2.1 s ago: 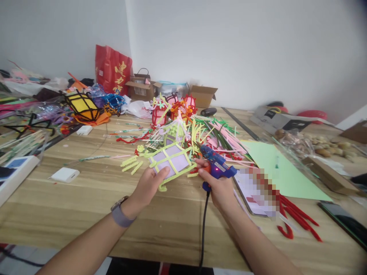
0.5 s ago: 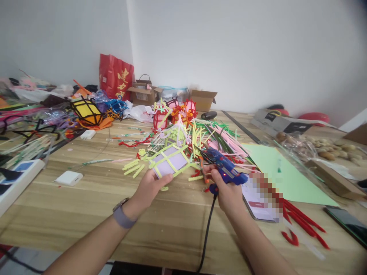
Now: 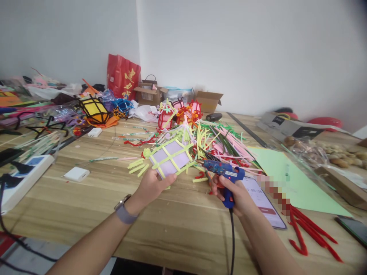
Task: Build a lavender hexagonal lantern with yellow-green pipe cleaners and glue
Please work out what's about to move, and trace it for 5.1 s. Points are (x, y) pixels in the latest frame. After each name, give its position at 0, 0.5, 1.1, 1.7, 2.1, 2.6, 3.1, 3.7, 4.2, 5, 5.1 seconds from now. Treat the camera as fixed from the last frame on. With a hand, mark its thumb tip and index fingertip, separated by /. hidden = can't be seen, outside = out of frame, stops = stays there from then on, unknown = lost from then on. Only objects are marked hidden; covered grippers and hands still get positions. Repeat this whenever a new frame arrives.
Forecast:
lavender hexagonal lantern with yellow-green frame: (171, 158) (170, 158) (171, 158) (171, 158) (171, 159) (171, 159) (155, 149) (165, 154) (168, 154) (170, 157) (170, 158)
blue hot glue gun: (225, 175) (223, 174) (221, 174) (221, 174) (221, 175) (223, 174) (214, 177) (184, 199) stops
left hand: (177, 174)/(179, 166) (177, 174)/(179, 166) (177, 175)/(179, 170) (178, 175)/(180, 170) (177, 174)/(179, 170) (179, 176)/(179, 167) (160, 156)/(156, 145) (169, 163)/(165, 147) (170, 165)/(170, 150) (173, 169)/(174, 154) (173, 169)/(175, 154)
right hand: (218, 175)/(215, 183) (213, 175)/(212, 186) (212, 175)/(213, 188) (212, 174)/(216, 190) (212, 174)/(216, 188) (213, 173)/(213, 184) (209, 178)/(201, 180) (189, 193)/(197, 201) (192, 156)/(192, 154) (192, 156)/(195, 162) (192, 156)/(196, 162)

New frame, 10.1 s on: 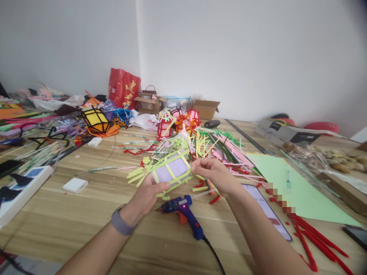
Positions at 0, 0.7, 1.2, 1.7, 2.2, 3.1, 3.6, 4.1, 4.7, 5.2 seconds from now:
lavender hexagonal lantern with yellow-green frame: (171, 170) (171, 171) (171, 170) (171, 170) (172, 172) (178, 170) (173, 166) (182, 159) (184, 176) (171, 172)
left hand: (173, 183)/(172, 166) (173, 183)/(172, 167) (173, 184)/(172, 167) (173, 184)/(172, 167) (173, 184)/(173, 165) (163, 173)/(175, 171) (168, 170)/(169, 169) (173, 185)/(173, 171) (160, 162)/(174, 170) (156, 168)/(162, 164)
right hand: (190, 169)/(192, 174) (191, 170)/(192, 174) (190, 169)/(192, 173) (191, 170)/(190, 169) (191, 170)/(192, 174) (192, 170)/(194, 171) (190, 179)/(189, 171) (200, 159)/(199, 162) (205, 168)/(199, 173) (208, 158)/(202, 153)

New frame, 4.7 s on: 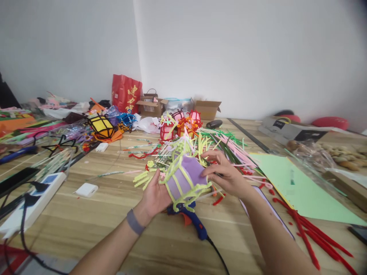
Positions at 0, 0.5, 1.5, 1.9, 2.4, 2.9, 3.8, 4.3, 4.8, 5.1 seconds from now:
lavender hexagonal lantern with yellow-green frame: (186, 180) (175, 176) (154, 159) (151, 157) (147, 157) (160, 166) (176, 186) (197, 218) (205, 234) (205, 238)
black scissors: hidden hidden (216, 171) (216, 171) (216, 171) (216, 171) (225, 174) (236, 212) (237, 220) (236, 220)
left hand: (163, 168)/(177, 175) (160, 173)/(165, 170) (139, 160)/(146, 151) (137, 159)/(143, 151) (131, 160)/(136, 150) (144, 166)/(149, 157) (158, 183)/(161, 176) (176, 205)/(182, 204) (180, 210)/(187, 214) (182, 212)/(187, 218)
right hand: (206, 174)/(201, 178) (209, 163)/(203, 158) (203, 238)/(199, 228) (194, 228)/(198, 212) (182, 217)/(182, 207) (218, 179)/(217, 183) (217, 177)/(216, 163) (222, 209)/(216, 193) (226, 211)/(217, 202) (224, 209)/(219, 205)

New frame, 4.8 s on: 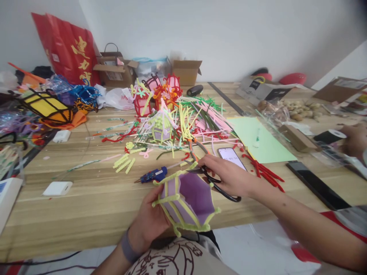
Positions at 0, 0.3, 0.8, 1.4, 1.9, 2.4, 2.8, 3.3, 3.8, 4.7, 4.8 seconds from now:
lavender hexagonal lantern with yellow-green frame: (188, 201) (188, 203) (190, 203) (188, 201) (189, 201) (194, 209) (194, 208) (193, 208) (192, 205) (177, 191) (179, 192)
black scissors: (214, 182) (214, 182) (213, 184) (210, 183) (213, 177) (207, 181) (208, 181) (206, 182) (204, 180) (214, 194) (212, 192)
left hand: (164, 187)/(171, 189) (166, 187)/(172, 192) (169, 188)/(172, 198) (170, 188)/(173, 196) (170, 188)/(176, 196) (174, 191)/(180, 198) (175, 191)/(181, 198) (175, 190)/(184, 196) (174, 190)/(182, 198) (158, 186)/(162, 184) (159, 186)/(163, 186)
right hand: (205, 178)/(198, 172) (204, 177)/(199, 174) (205, 179)/(200, 177) (203, 178)/(198, 176) (206, 176)/(199, 171) (206, 178)/(193, 175) (203, 177)/(195, 176) (202, 175)/(197, 175) (200, 172)/(197, 174) (207, 190)/(202, 182) (207, 191)/(201, 181)

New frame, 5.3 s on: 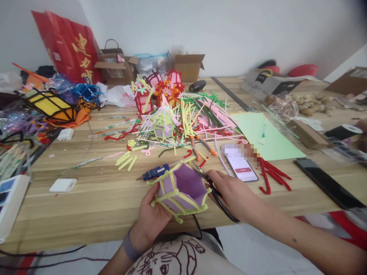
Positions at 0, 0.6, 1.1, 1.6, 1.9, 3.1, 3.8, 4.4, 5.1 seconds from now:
lavender hexagonal lantern with yellow-green frame: (182, 190) (182, 190) (182, 190) (182, 190) (180, 189) (174, 179) (172, 174) (171, 172) (167, 170)
black scissors: (214, 191) (214, 190) (213, 191) (212, 191) (212, 189) (210, 191) (207, 185) (206, 184) (207, 191)
left hand: (162, 184)/(166, 183) (164, 183)/(169, 182) (165, 182)/(169, 182) (166, 182)/(169, 182) (164, 182)/(167, 182) (155, 178)/(157, 170) (156, 172)/(159, 168) (156, 171)/(158, 166) (151, 170)/(153, 163)
right hand: (210, 187)/(207, 184) (211, 188)/(210, 186) (210, 188)/(209, 187) (211, 187)/(209, 188) (208, 185)/(208, 186) (199, 185)/(204, 182) (198, 178)/(204, 178) (199, 175)/(202, 177) (196, 189)/(199, 182)

